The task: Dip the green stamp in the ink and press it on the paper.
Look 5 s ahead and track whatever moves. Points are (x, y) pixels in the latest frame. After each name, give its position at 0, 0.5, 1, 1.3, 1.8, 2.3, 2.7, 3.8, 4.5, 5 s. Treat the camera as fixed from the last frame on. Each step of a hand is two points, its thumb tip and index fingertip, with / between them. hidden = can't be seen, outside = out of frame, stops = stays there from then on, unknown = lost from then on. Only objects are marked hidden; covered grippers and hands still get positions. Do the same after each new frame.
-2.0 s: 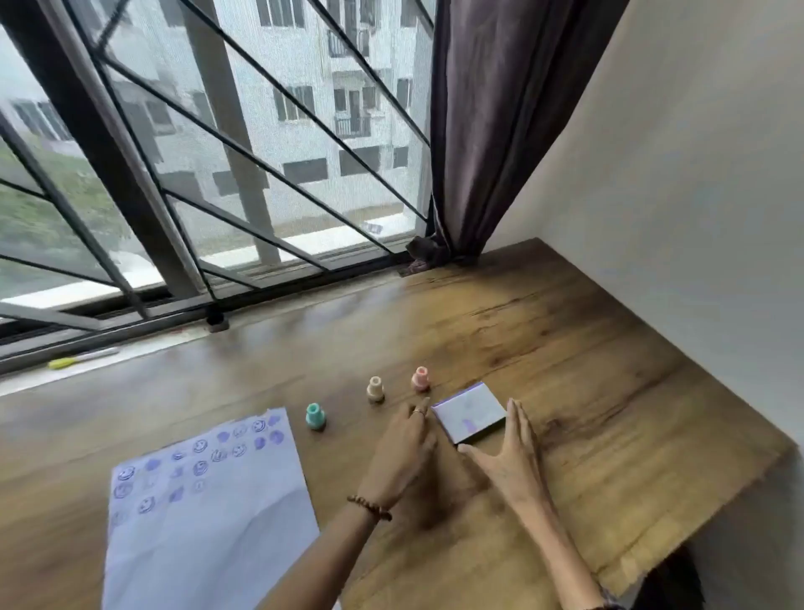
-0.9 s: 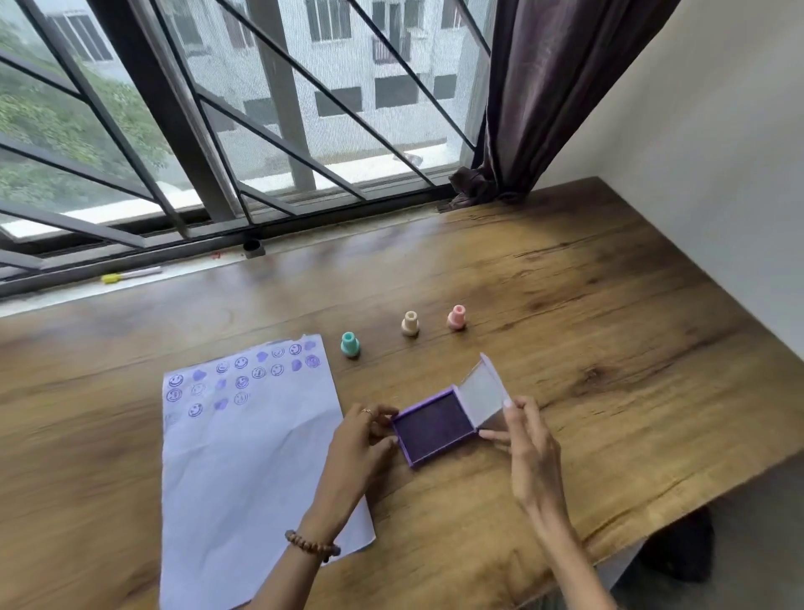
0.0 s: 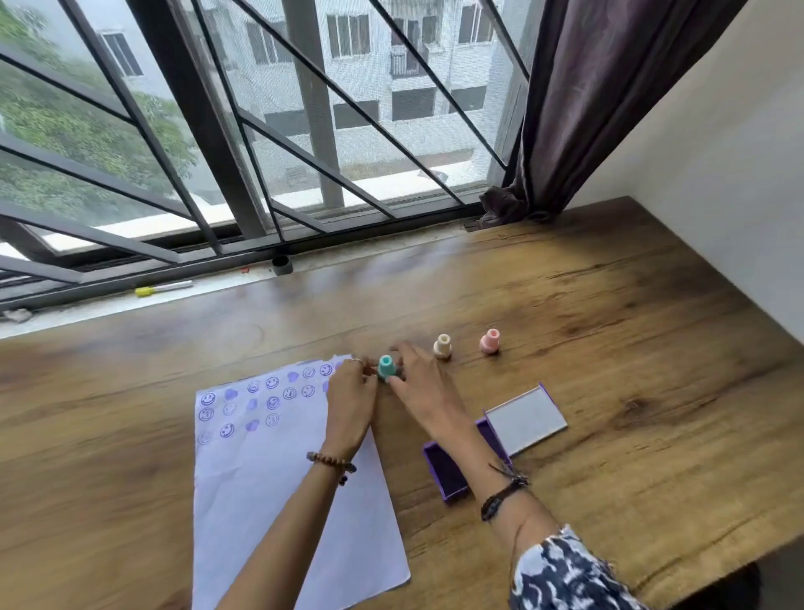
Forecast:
green stamp: (387, 366) (419, 391) (509, 431) (503, 452) (489, 455) (459, 448) (298, 458) (399, 409) (437, 420) (418, 396)
green stamp cap with yellow sticker: hidden (409, 390) (405, 429) (400, 430) (400, 430) (400, 430) (400, 430) (400, 430) (421, 420) (406, 396)
left hand: (371, 379)/(384, 370) (406, 393)/(408, 378) (422, 434)/(417, 398) (457, 489)/(433, 415) (454, 490)/(436, 426) (416, 502)/(391, 420) (187, 503)/(192, 432) (289, 459)/(284, 429) (418, 422)/(425, 418) (405, 403)/(413, 384)
right hand: (391, 371)/(391, 345) (428, 381)/(421, 387) (516, 433)/(508, 421) (498, 457)/(496, 443) (494, 489)/(488, 471) (452, 452)/(459, 447) (287, 464)/(294, 458) (399, 411)/(396, 403) (439, 430)/(439, 412) (425, 387)/(416, 393)

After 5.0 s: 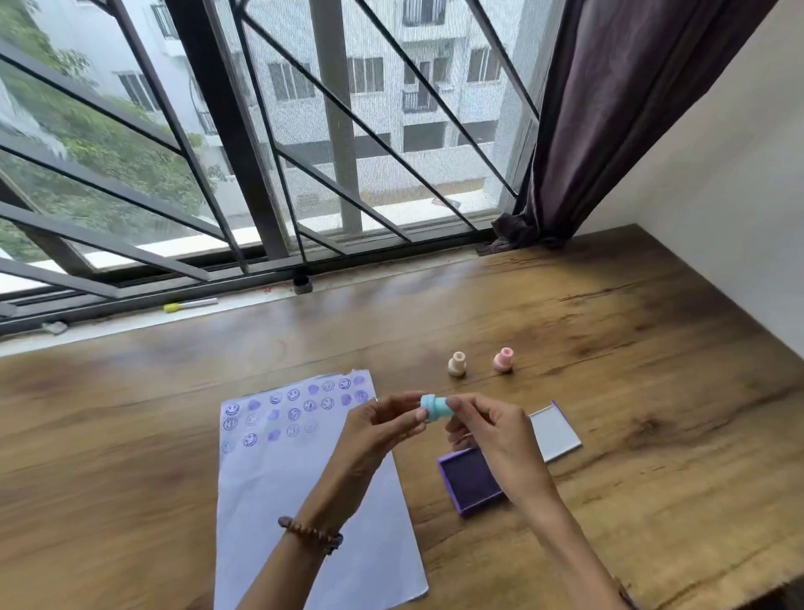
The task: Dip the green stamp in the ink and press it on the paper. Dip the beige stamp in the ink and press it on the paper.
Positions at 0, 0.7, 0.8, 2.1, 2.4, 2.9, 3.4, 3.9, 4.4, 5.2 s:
green stamp: (438, 406) (403, 373) stops
beige stamp: (457, 363) (457, 363) (457, 363) (466, 433) (492, 452) (493, 477) (470, 489) (414, 457) (325, 418) (351, 395)
beige stamp cap with orange sticker: hidden hidden hidden (453, 430) (419, 447) (416, 458) stops
left hand: (426, 413)/(432, 395) (402, 381)/(396, 371) (397, 384)/(387, 376) (456, 433)/(462, 424) (430, 455)/(434, 441) (459, 505)/(445, 441) (462, 505)/(447, 444) (349, 470)/(332, 432) (285, 481)/(269, 455) (287, 491)/(265, 442)
right hand: (445, 398)/(436, 404) (409, 382)/(408, 369) (413, 381)/(410, 373) (476, 416)/(464, 441) (487, 451)/(483, 456) (489, 472)/(489, 472) (467, 473)/(459, 474) (404, 459)/(409, 450) (320, 419)/(317, 410) (341, 400)/(343, 392)

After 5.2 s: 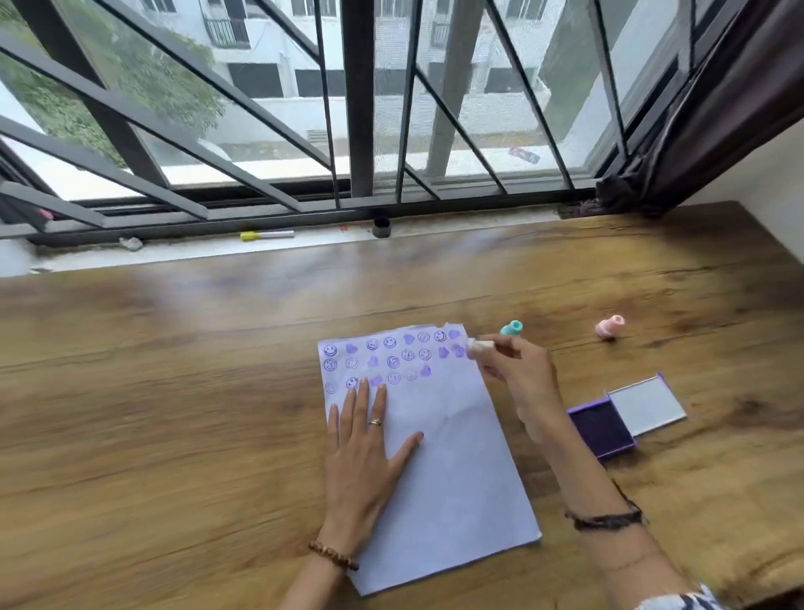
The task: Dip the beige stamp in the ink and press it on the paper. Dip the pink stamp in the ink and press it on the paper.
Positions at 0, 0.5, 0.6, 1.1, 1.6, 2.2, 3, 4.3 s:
beige stamp: (479, 346) (595, 409) (596, 419) (598, 404) (574, 369) (555, 329) stops
pink stamp: (609, 327) (609, 327) (609, 327) (609, 327) (609, 327) (609, 327) (622, 362) (612, 414)
beige stamp cap with orange sticker: (529, 413) (529, 414) (529, 413) (581, 402) (563, 372) hidden hidden hidden
pink stamp cap with yellow sticker: hidden hidden hidden hidden hidden hidden (600, 363) (529, 420)
left hand: (418, 431)/(380, 382) (538, 412)/(539, 400) (542, 413)/(544, 404) (600, 409)/(596, 394) (579, 373)/(568, 362) (557, 348)/(566, 353) (616, 361)/(626, 354) (575, 465)/(557, 400)
right hand: (470, 350)/(471, 342) (598, 409)/(592, 400) (599, 420)/(595, 410) (598, 416)/(611, 397) (568, 387)/(573, 365) (577, 341)/(581, 323) (623, 357)/(623, 358) (609, 407)/(620, 415)

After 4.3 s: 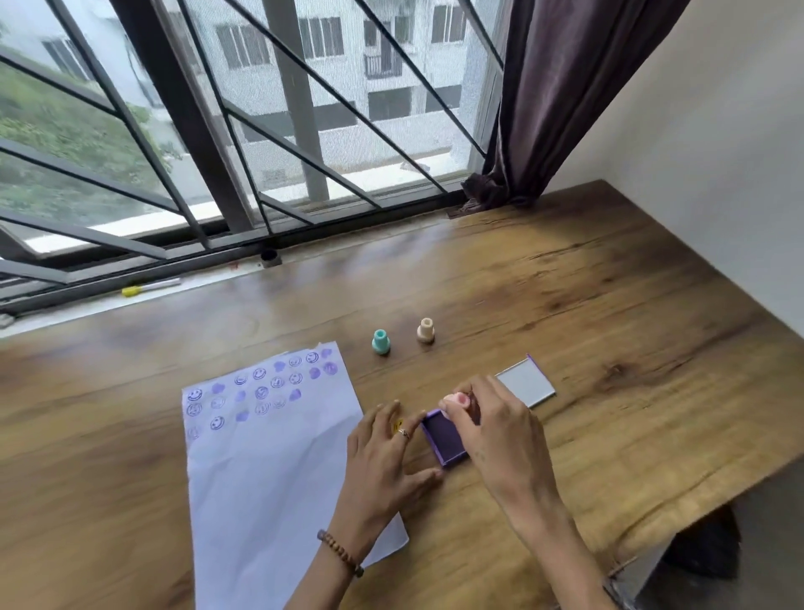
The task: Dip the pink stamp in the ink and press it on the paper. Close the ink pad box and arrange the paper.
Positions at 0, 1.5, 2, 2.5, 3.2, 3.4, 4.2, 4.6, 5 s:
pink stamp: (456, 404) (399, 398) (459, 430) (450, 419) (450, 390) (456, 369) (459, 310) stops
pink stamp cap with yellow sticker: (398, 425) (398, 425) (409, 426) (420, 412) (439, 391) (446, 375) hidden hidden hidden
left hand: (444, 461)/(425, 399) (299, 455)/(299, 435) (405, 419)/(407, 412) (425, 417)/(429, 403) (449, 398)/(447, 379) (457, 375)/(447, 363) (470, 334)/(463, 311) (496, 403)/(480, 363) (491, 415)/(478, 370)
right hand: (448, 398)/(459, 404) (398, 395)/(393, 390) (457, 427)/(455, 421) (446, 424)/(445, 417) (460, 377)/(452, 375) (473, 364)/(456, 360) (483, 322)/(476, 305) (550, 388)/(549, 377) (557, 383)/(552, 375)

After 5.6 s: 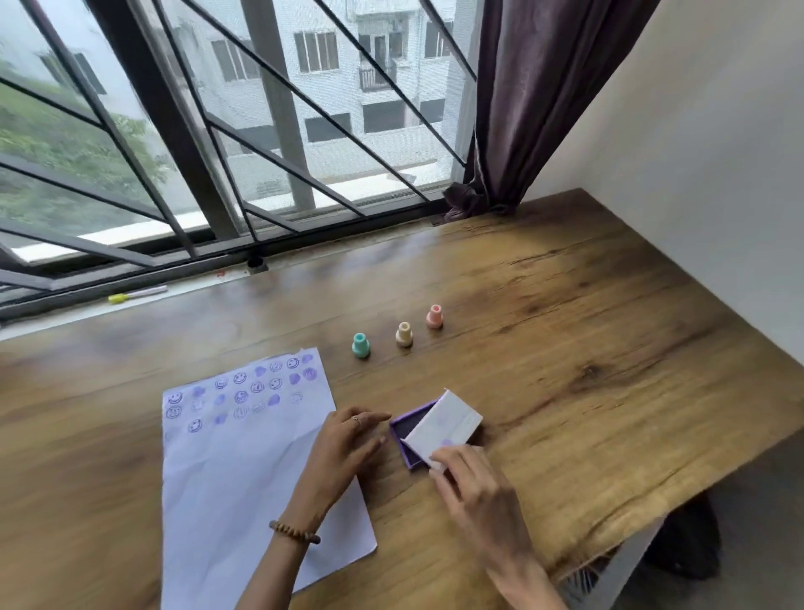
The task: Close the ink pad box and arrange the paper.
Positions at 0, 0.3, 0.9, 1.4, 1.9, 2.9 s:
purple ink pad tray: (421, 434) (421, 434) (421, 434) (421, 434) (432, 418) (484, 372)
white ink pad lid: (443, 428) (440, 429) (437, 445) (428, 420) (430, 411) (483, 367)
left hand: (381, 436)/(392, 414) (383, 438)/(391, 416) (385, 437)/(393, 416) (384, 439)/(393, 416) (417, 455)/(421, 436) (360, 460)/(360, 420)
right hand: (427, 481)/(429, 460) (419, 459)/(450, 404) (410, 485)/(455, 439) (404, 457)/(444, 415) (442, 435)/(454, 414) (369, 458)/(384, 417)

